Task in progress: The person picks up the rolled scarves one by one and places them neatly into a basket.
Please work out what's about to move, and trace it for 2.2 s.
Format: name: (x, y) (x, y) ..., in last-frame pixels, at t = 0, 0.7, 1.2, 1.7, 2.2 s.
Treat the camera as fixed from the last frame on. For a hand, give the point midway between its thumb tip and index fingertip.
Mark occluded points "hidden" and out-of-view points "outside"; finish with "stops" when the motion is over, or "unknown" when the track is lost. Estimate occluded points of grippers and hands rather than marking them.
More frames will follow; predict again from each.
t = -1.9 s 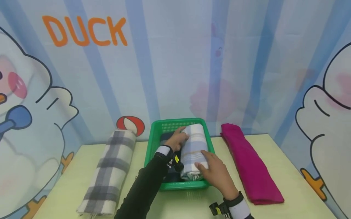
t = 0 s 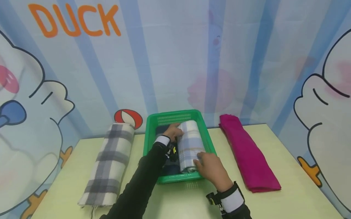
left hand: (181, 127) (181, 127) (181, 125) (181, 119) (172, 116)
right hand: (194, 155) (191, 157) (190, 154) (183, 149) (176, 150)

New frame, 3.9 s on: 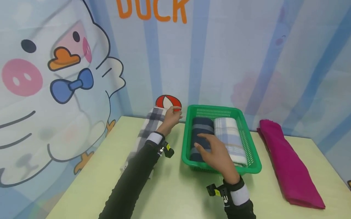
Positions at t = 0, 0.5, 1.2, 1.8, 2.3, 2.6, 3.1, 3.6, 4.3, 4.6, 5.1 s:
gray and white checked rolled scarf: (144, 137) (144, 137) (144, 137) (144, 137) (146, 142) (145, 140) (137, 140) (138, 141) (139, 143) (141, 145) (144, 144)
left hand: (181, 109) (173, 111) (165, 113) (157, 115) (153, 118) (153, 121) (155, 124) (157, 125) stops
right hand: (194, 138) (191, 139) (183, 140) (174, 139) (164, 140) (160, 142) (158, 146) (158, 148) (160, 148) stops

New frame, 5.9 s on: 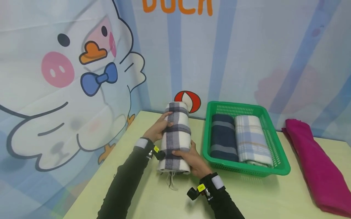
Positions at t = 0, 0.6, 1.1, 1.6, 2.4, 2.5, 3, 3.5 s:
gray and white checked rolled scarf: (176, 137) (178, 135) (178, 134) (179, 131) (181, 130) (182, 129) (189, 129) (197, 128)
left hand: (173, 118) (173, 115) (174, 113) (172, 108) (172, 106) (172, 106) (180, 105) (189, 103)
right hand: (180, 142) (181, 139) (181, 137) (183, 136) (186, 134) (187, 134) (194, 134) (202, 134)

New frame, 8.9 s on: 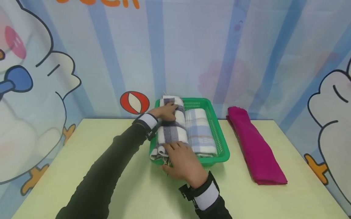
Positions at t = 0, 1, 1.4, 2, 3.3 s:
left hand: (176, 110) (185, 102) (193, 101) (201, 102) (217, 105)
right hand: (163, 151) (170, 142) (173, 140) (185, 137) (218, 130)

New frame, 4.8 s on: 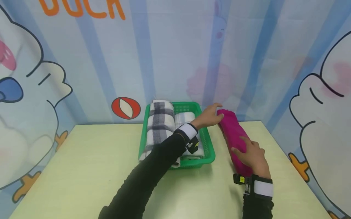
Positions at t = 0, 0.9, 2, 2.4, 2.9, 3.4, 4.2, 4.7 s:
magenta rolled scarf: (238, 142) (239, 144) (236, 150) (236, 150) (237, 149) (239, 147) (244, 147) (246, 147)
left hand: (219, 110) (222, 112) (224, 114) (225, 115) (227, 122) (229, 129) (235, 124) (228, 119)
right hand: (232, 140) (244, 148) (234, 157) (232, 153) (234, 150) (234, 140) (238, 137) (239, 137)

